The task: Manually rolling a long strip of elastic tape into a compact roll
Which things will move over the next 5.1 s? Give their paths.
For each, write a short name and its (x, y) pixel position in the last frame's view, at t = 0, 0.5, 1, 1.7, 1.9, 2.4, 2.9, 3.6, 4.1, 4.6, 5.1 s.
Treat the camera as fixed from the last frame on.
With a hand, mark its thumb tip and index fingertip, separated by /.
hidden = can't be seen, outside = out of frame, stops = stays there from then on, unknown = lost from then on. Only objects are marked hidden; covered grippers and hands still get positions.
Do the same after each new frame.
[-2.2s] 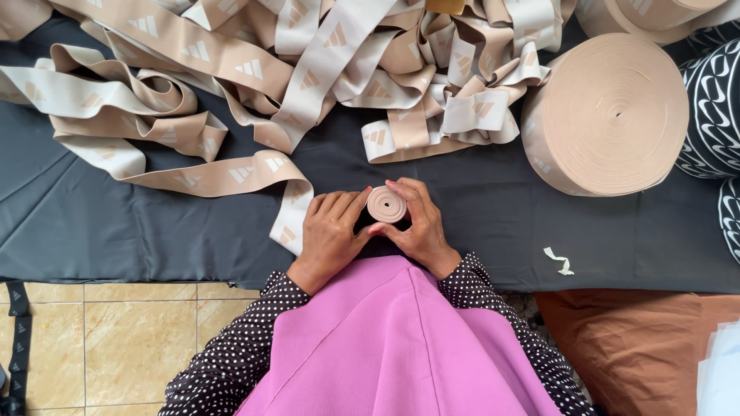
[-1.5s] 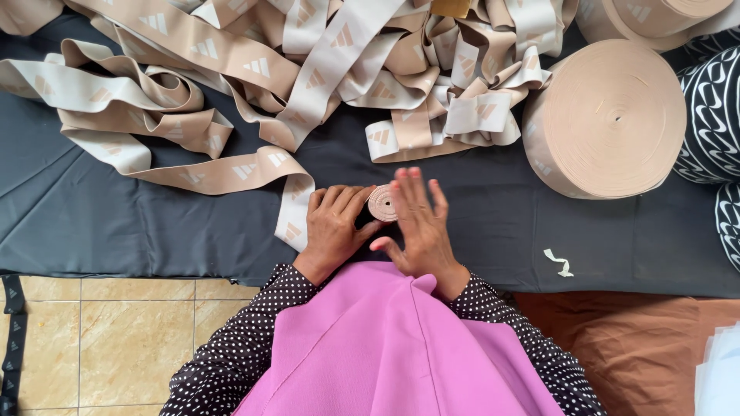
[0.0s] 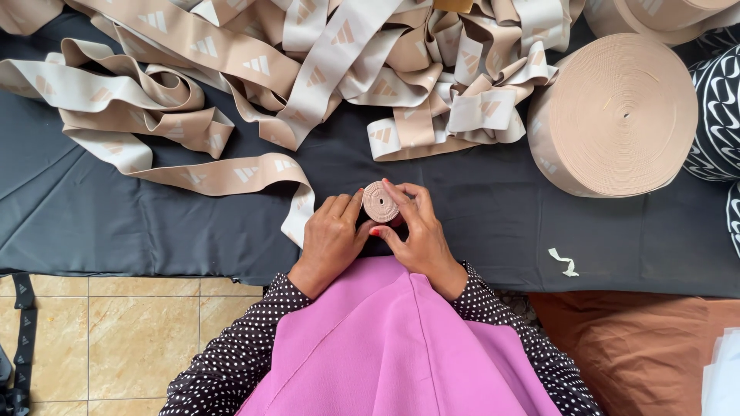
left hand: (372, 223)/(361, 194) (375, 224)/(368, 191) (370, 230)/(362, 194) (371, 226)/(364, 198) (373, 222)/(368, 193) (351, 219)/(360, 208) (371, 227)/(360, 202) (367, 230)/(358, 201) (377, 233)/(361, 197) (377, 226)/(370, 195) (366, 223)/(362, 207)
right hand: (372, 227)/(385, 181) (381, 226)/(379, 171) (365, 235)/(384, 179) (364, 248)/(359, 204) (386, 228)/(371, 193) (369, 222)/(389, 180) (374, 233)/(386, 186) (365, 227)/(387, 185) (358, 258)/(378, 198) (381, 228)/(374, 192) (370, 224)/(391, 180)

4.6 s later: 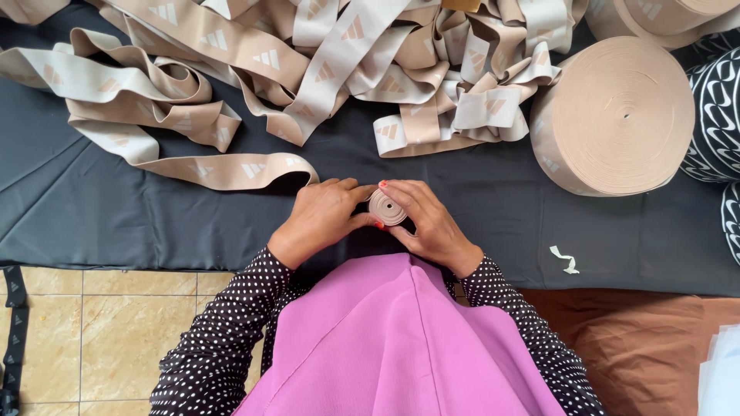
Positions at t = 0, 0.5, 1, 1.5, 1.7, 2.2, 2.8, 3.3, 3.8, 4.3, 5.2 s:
small roll of beige elastic tape: (388, 206) (389, 204) (387, 205) (390, 205) (391, 200) (389, 204) (378, 186) (378, 204) (379, 205) (379, 203) (385, 195)
left hand: (379, 222)/(372, 191) (368, 219)/(364, 204) (384, 227)/(364, 203) (381, 222)/(367, 200) (369, 219)/(365, 205) (377, 223)/(366, 196) (368, 219)/(358, 177) (368, 227)/(355, 198) (379, 230)/(367, 188) (385, 231)/(365, 192) (378, 221)/(369, 179)
right hand: (383, 223)/(377, 187) (372, 219)/(393, 176) (376, 222)/(387, 181) (389, 223)/(376, 185) (379, 220)/(388, 174) (391, 226)/(385, 182) (366, 230)/(389, 200) (377, 223)/(396, 188) (385, 230)/(387, 186) (364, 239)/(369, 190) (377, 220)/(393, 151)

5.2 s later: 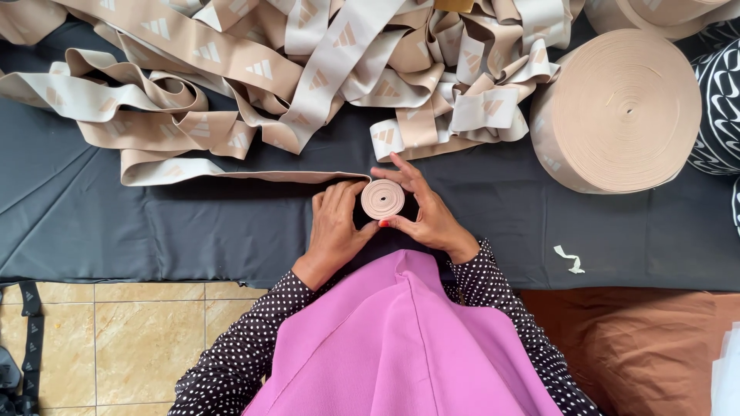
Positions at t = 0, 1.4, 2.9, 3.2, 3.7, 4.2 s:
right hand: (375, 224)/(389, 155) (375, 216)/(406, 168) (366, 227)/(395, 169) (366, 229)/(396, 174) (373, 222)/(401, 177) (369, 229)/(399, 180)

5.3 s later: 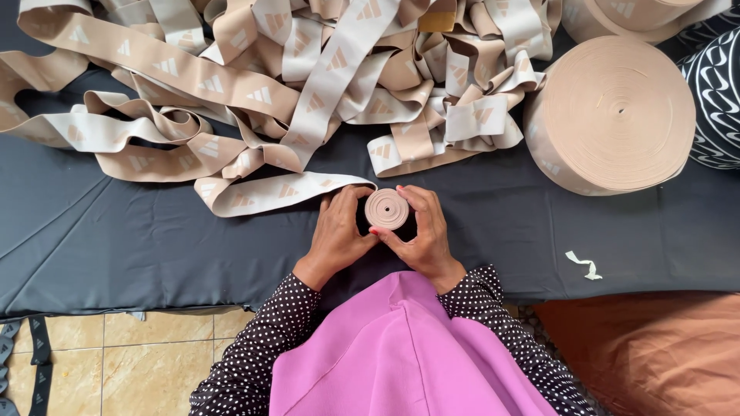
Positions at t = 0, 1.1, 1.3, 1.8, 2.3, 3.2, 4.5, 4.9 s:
right hand: (372, 228)/(400, 189) (372, 235)/(399, 187) (376, 230)/(404, 187) (375, 234)/(404, 187) (380, 232)/(401, 192) (372, 237)/(414, 177) (379, 228)/(406, 182) (372, 234)/(405, 181)

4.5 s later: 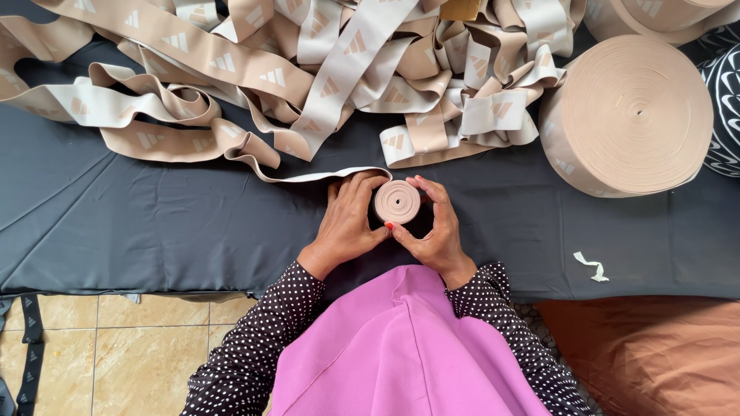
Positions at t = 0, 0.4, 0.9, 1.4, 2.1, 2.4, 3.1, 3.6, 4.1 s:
right hand: (387, 224)/(417, 179) (380, 230)/(416, 177) (388, 223)/(418, 180) (382, 228)/(417, 177) (382, 224)/(416, 179) (384, 227)/(409, 184) (384, 223)/(404, 179) (380, 232)/(396, 182) (385, 226)/(399, 182)

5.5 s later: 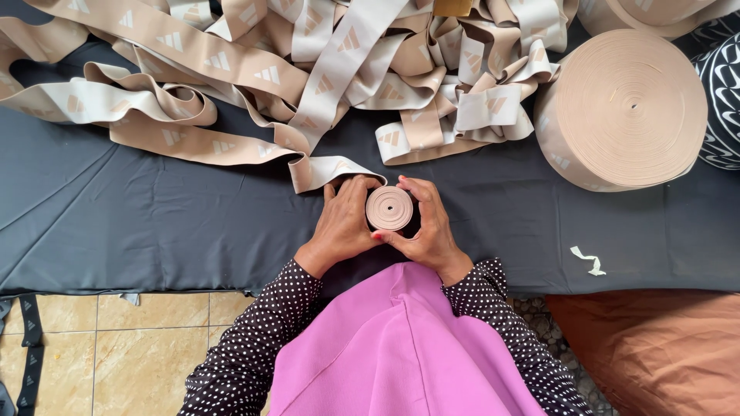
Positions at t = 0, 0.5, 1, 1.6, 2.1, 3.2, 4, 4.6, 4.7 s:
small roll of beige elastic tape: (388, 208) (389, 206) (388, 206) (387, 206) (388, 201) (372, 227) (388, 207) stops
left hand: (396, 240)/(381, 186) (394, 239)/(382, 185) (387, 238)/(384, 184) (398, 234)/(381, 184) (390, 233)/(379, 180) (387, 238)/(369, 177) (372, 196)/(372, 191) (385, 231)/(373, 189) (383, 229)/(374, 190)
right hand: (375, 232)/(402, 177) (375, 232)/(403, 174) (377, 242)/(398, 183) (375, 235)/(397, 174) (380, 221)/(407, 179) (378, 249)/(372, 230) (381, 229)/(397, 184) (374, 230)/(396, 181) (372, 233)/(391, 183)

